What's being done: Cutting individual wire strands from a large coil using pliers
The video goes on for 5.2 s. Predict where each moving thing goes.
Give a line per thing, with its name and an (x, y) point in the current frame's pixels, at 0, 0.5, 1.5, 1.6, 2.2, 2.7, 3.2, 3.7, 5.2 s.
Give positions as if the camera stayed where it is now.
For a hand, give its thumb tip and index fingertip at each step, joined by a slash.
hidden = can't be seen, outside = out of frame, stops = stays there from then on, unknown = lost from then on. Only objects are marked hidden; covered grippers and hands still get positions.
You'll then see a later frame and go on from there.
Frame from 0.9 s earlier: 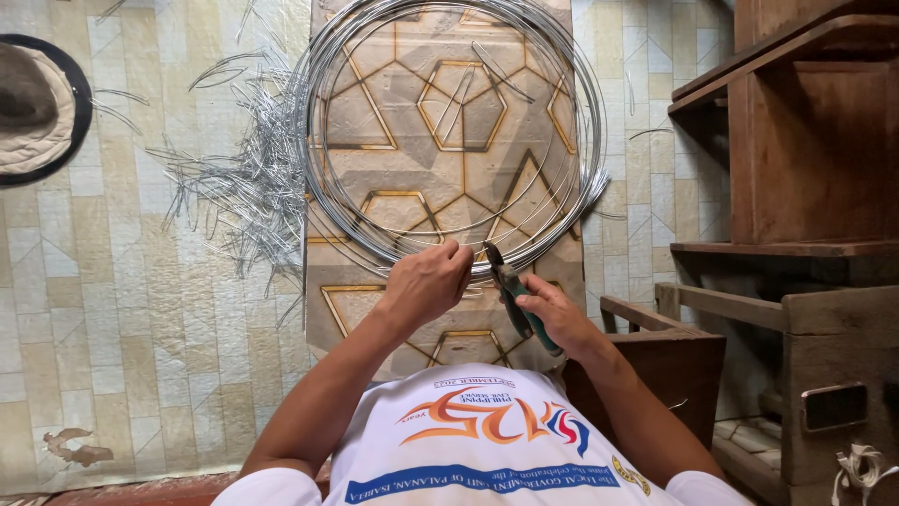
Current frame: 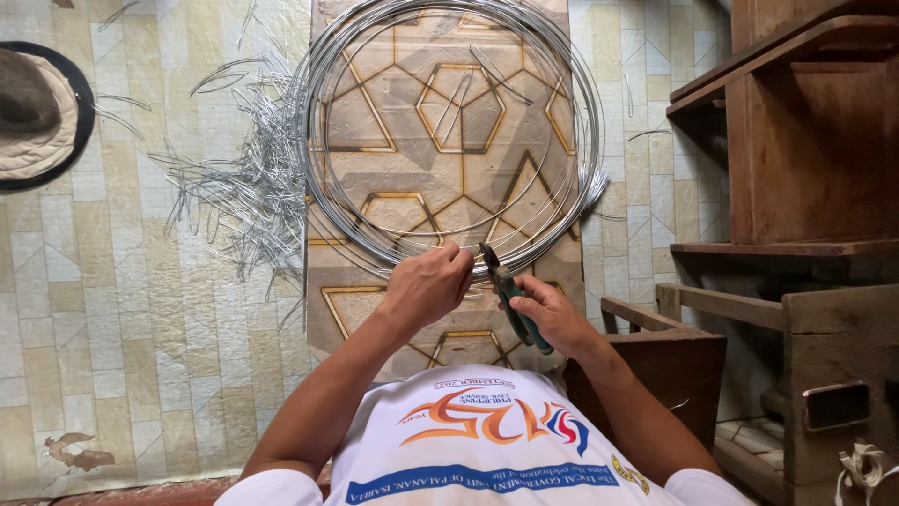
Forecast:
green-handled pliers: (510, 295) (508, 289) (526, 310) (525, 309) (528, 313) (522, 310) (520, 309) (522, 314) (518, 318)
left hand: (474, 268)/(460, 271) (473, 269)/(460, 272) (467, 290)/(516, 243) (467, 298)/(526, 257) (489, 296)/(521, 269) (486, 293)/(518, 268) (480, 291)/(513, 267) (482, 295)/(511, 270) (580, 144)/(666, 139)
right hand: (512, 299)/(503, 299) (509, 300)/(509, 279) (495, 329)/(519, 324) (493, 327)/(519, 324) (501, 322)/(515, 325) (505, 318)/(517, 322) (504, 316)/(507, 300) (521, 330)/(527, 297) (608, 241)/(579, 221)

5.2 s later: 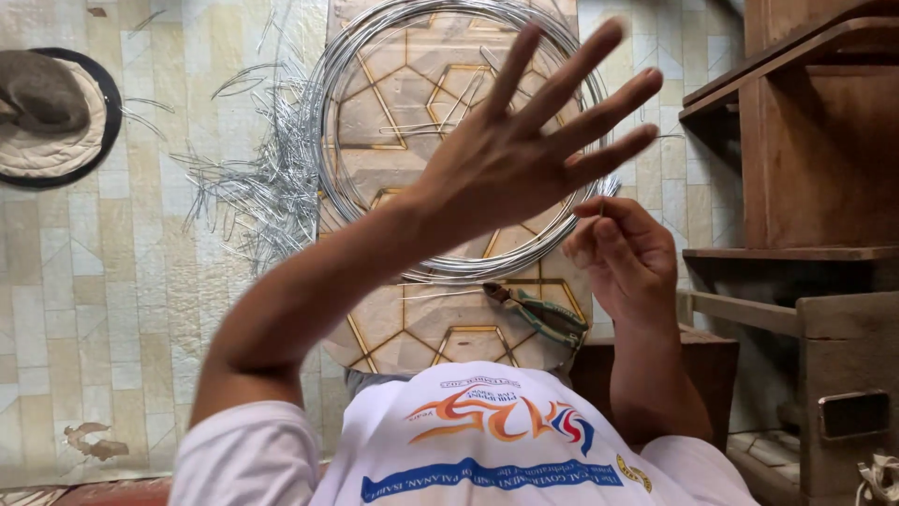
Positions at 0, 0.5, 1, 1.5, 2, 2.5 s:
long curved wire strand: (579, 215) (423, 281) (356, 240) (405, 206) (447, 221) (463, 229)
right hand: (607, 227)/(579, 209) (542, 271)/(524, 279) (513, 340)/(500, 332) (415, 252)/(410, 205) (451, 233)/(441, 215) (454, 237)/(449, 221)

